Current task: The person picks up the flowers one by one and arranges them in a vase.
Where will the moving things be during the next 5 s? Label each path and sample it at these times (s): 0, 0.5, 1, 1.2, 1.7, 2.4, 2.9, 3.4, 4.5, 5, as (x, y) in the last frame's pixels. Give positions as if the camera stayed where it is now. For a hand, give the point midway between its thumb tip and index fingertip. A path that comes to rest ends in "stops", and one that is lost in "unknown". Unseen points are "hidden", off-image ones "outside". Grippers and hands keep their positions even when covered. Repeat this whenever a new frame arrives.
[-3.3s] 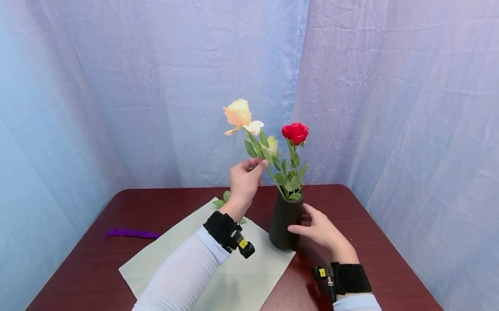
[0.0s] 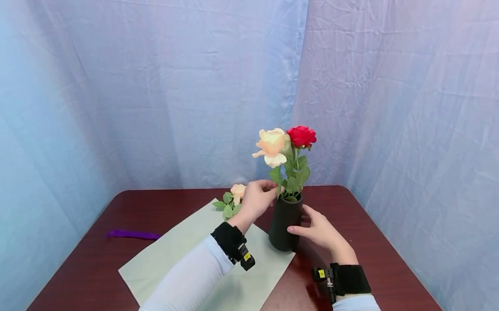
cream-peach rose: (230, 215) (230, 215) (230, 215) (230, 215) (230, 215) (222, 222) (224, 220) (223, 220) (231, 217) (231, 210)
left hand: (282, 187) (269, 182) (251, 186) (245, 189) (233, 199) (227, 216) (226, 220) (226, 220) (235, 214) (238, 208)

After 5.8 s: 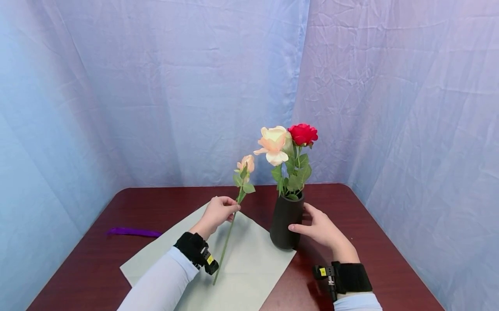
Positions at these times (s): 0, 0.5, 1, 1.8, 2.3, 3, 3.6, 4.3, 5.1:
cream-peach rose: (235, 210) (237, 207) (232, 203) (218, 190) (205, 184) (201, 178) (200, 171) (197, 164) (208, 168)
left hand: (241, 207) (241, 204) (234, 198) (219, 188) (212, 185) (209, 180) (211, 173) (208, 167) (220, 172)

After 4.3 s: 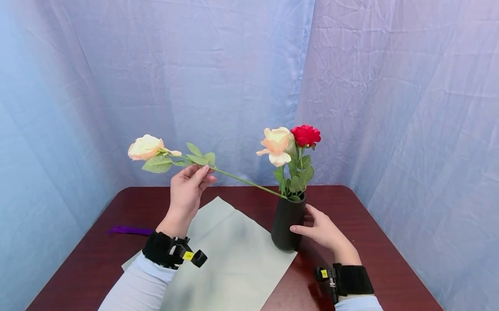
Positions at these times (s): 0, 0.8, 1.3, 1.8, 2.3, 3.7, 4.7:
cream-peach rose: (200, 164) (211, 168) (215, 166) (224, 165) (233, 163) (267, 168) (282, 178)
left hand: (211, 167) (223, 172) (229, 171) (241, 171) (252, 174) (278, 181) (290, 192)

